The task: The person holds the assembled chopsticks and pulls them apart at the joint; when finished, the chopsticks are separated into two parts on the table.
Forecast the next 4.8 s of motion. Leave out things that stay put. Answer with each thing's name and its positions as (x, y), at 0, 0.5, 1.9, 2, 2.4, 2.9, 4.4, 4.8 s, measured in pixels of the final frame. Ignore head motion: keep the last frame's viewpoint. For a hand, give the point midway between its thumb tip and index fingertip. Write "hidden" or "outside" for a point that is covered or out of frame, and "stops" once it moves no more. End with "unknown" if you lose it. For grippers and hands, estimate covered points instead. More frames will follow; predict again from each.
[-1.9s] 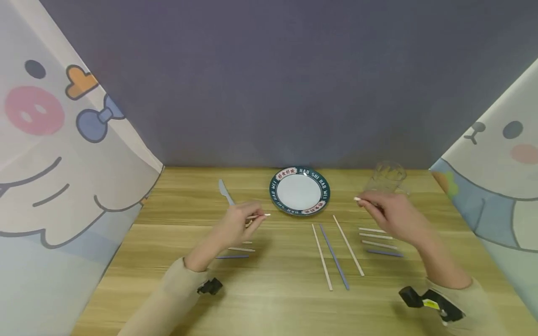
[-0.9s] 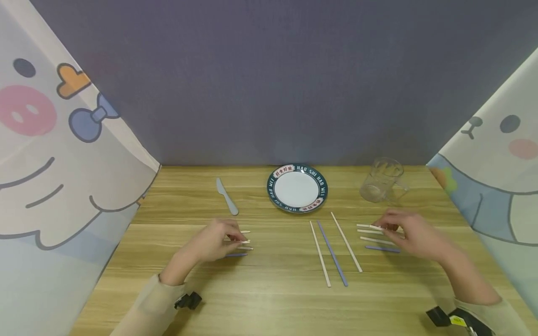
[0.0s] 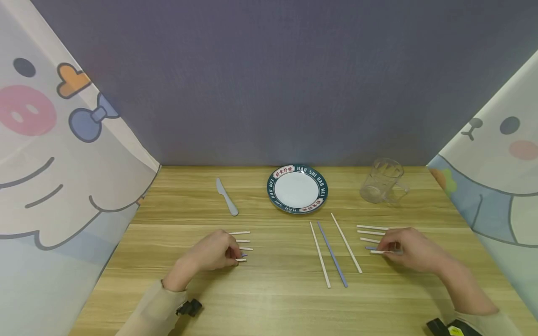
white chopstick half: (315, 238) (315, 238) (315, 238) (315, 238) (315, 239) (316, 243) (283, 212) (252, 212)
white chopstick half: (324, 271) (324, 271) (324, 271) (324, 271) (324, 271) (325, 272) (339, 212) (378, 210)
left hand: (235, 268) (236, 269) (306, 240) (311, 241) (318, 247) (318, 252) (291, 220) (260, 219)
right hand: (385, 260) (387, 262) (339, 253) (335, 254) (327, 261) (323, 274) (341, 218) (379, 220)

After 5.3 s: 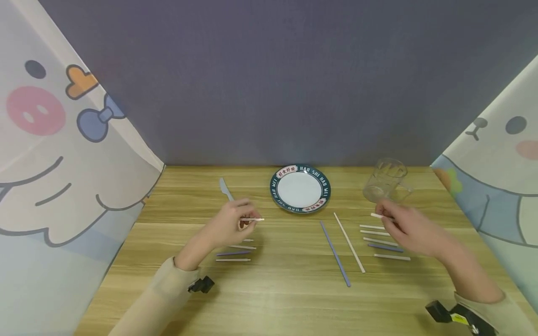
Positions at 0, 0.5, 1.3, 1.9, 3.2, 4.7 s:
white chopstick half: (249, 219) (240, 244) (236, 270) (235, 257) stops
white chopstick half: (386, 218) (390, 241) (390, 266) stops
blue chopstick half: (328, 238) (328, 238) (328, 238) (328, 238) (330, 242) (302, 240)
blue chopstick half: (342, 271) (342, 271) (342, 271) (342, 271) (343, 272) (331, 244)
left hand: (255, 226) (248, 250) (243, 278) (241, 266) (332, 246) (310, 246)
right hand: (384, 223) (390, 246) (389, 274) (384, 268) (341, 266) (324, 249)

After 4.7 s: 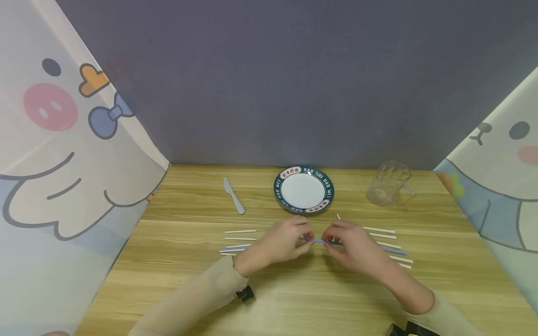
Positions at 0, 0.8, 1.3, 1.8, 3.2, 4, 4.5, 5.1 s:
blue chopstick half: (305, 240) (279, 239) (251, 240) (230, 241) (236, 262) (234, 261) stops
blue chopstick half: (334, 244) (352, 242) (383, 245) (393, 259) (396, 270) stops
left hand: (313, 246) (292, 247) (261, 245) (238, 247) (245, 266) (306, 220) (350, 240) (349, 244)
right hand: (327, 249) (348, 250) (381, 251) (395, 267) (391, 273) (368, 252) (358, 253) (358, 258)

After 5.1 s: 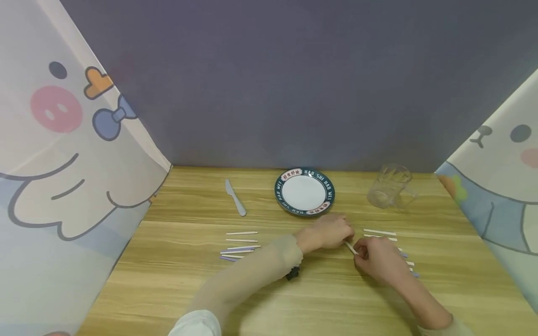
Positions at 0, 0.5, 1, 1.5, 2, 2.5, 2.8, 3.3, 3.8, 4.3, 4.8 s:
assembled white chopstick: (352, 249) (341, 223) (322, 223) (319, 225) (318, 228) (320, 227) (320, 225) (319, 223) (318, 224) (320, 223) hidden
left hand: (350, 246) (339, 228) (317, 230) (313, 232) (313, 235) (315, 234) (314, 233) stops
right hand: (359, 260) (347, 232) (324, 232) (322, 232) (324, 236) (326, 236) (325, 234) stops

